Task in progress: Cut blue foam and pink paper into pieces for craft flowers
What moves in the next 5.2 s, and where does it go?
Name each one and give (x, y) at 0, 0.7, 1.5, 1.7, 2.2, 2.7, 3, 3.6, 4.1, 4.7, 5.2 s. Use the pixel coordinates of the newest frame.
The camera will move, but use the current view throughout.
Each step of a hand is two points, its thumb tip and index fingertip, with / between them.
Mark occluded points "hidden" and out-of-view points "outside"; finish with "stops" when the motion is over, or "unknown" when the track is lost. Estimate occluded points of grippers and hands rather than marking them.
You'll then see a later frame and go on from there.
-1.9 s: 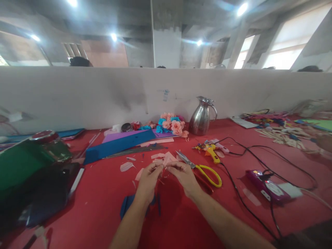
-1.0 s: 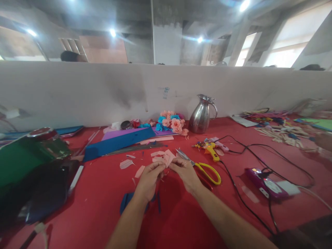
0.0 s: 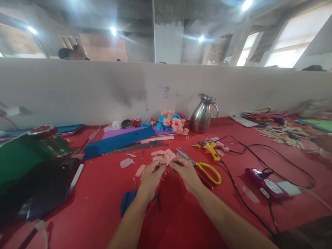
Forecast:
left hand: (167, 166)/(169, 166) (166, 166)/(170, 168) (164, 165)/(168, 164) (163, 164)/(169, 163) (163, 165)/(169, 162) (163, 163)/(167, 164) (165, 162)/(165, 161) (166, 163)/(166, 162) (167, 163)/(166, 163) (161, 159)/(159, 159) (160, 160)/(158, 161)
right hand: (169, 163)/(169, 164) (169, 163)/(169, 164) (170, 163)/(170, 162) (172, 162)/(172, 159) (172, 161)/(172, 159) (174, 160)/(173, 158) (165, 169)/(164, 166) (166, 169)/(166, 169) (167, 165)/(166, 161) (167, 166)/(165, 164) (166, 167)/(165, 164)

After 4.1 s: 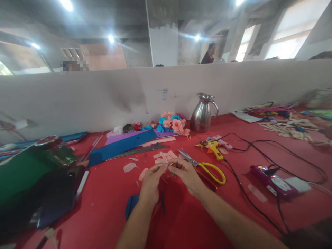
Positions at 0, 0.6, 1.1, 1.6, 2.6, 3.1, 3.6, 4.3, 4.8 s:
small pink paper flower piece: (168, 165) (163, 165) (163, 165) (165, 165) (162, 169) stops
left hand: (168, 165)/(168, 165) (162, 162)/(160, 162) (162, 163)/(160, 164) (163, 163)/(161, 163) (163, 165)/(159, 166) (162, 165)/(158, 167) (161, 164)/(158, 167) (163, 165)/(159, 168) (159, 161)/(157, 166)
right hand: (169, 167)/(168, 163) (169, 169)/(167, 166) (168, 170)/(167, 167) (168, 169)/(168, 169) (168, 171)/(165, 171) (168, 172)/(165, 174) (167, 173)/(163, 176) (166, 171)/(169, 181) (167, 171)/(167, 178)

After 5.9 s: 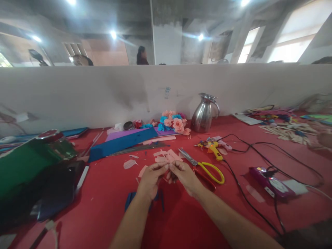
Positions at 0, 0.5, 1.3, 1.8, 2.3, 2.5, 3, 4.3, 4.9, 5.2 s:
small pink paper flower piece: (169, 165) (143, 153) (156, 154) (165, 162) (167, 160) stops
left hand: (171, 166)/(171, 167) (148, 156)/(145, 159) (158, 160)/(156, 163) (165, 164)/(162, 165) (166, 163)/(165, 161) stops
right hand: (168, 164)/(170, 171) (175, 165)/(171, 166) (165, 162)/(167, 165) (168, 161)/(169, 163) (171, 157)/(169, 159) (171, 157)/(169, 159) (171, 157)/(169, 160) (171, 160)/(169, 161) (168, 163)/(167, 163) (168, 163)/(166, 163)

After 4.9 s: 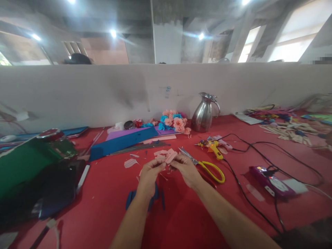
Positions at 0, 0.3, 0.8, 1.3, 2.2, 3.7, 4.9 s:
left hand: (167, 164)/(168, 161) (167, 163)/(168, 160) (167, 164)/(167, 161) (168, 164)/(168, 161) (166, 163)/(170, 161) (170, 164)/(172, 163) (173, 167)/(173, 168)
right hand: (169, 162)/(167, 162) (169, 162)/(167, 162) (168, 161)/(168, 162) (168, 161)/(168, 162) (170, 160)/(170, 164) (170, 160)/(170, 164) (178, 151)/(175, 156)

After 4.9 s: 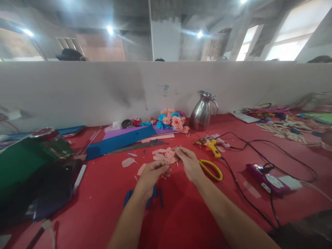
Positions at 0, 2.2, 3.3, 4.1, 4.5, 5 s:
small pink paper flower piece: (171, 160) (159, 159) stops
yellow hot glue gun: (210, 145) (211, 139) (181, 153) (181, 154) (181, 154) (204, 144)
left hand: (171, 166)/(171, 167) (162, 162)/(159, 161) stops
right hand: (176, 150)/(173, 155) (209, 146)/(207, 144) (179, 158)/(182, 165) (178, 159)/(183, 166) (179, 159)/(185, 167) (201, 147)/(202, 152)

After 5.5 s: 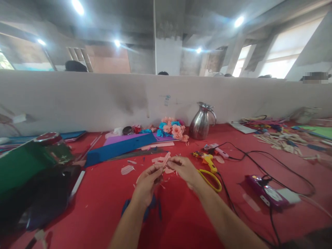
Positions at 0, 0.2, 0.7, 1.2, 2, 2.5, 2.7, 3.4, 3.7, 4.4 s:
small pink paper flower piece: (165, 161) (168, 162) (168, 164) (169, 164) (163, 167) stops
right hand: (170, 162)/(167, 164) (167, 165)/(164, 167) (170, 165)/(168, 168) (170, 165)/(168, 167) (164, 172)/(164, 176) (165, 171)/(165, 177) (165, 172)/(164, 177) (163, 174)/(163, 177) stops

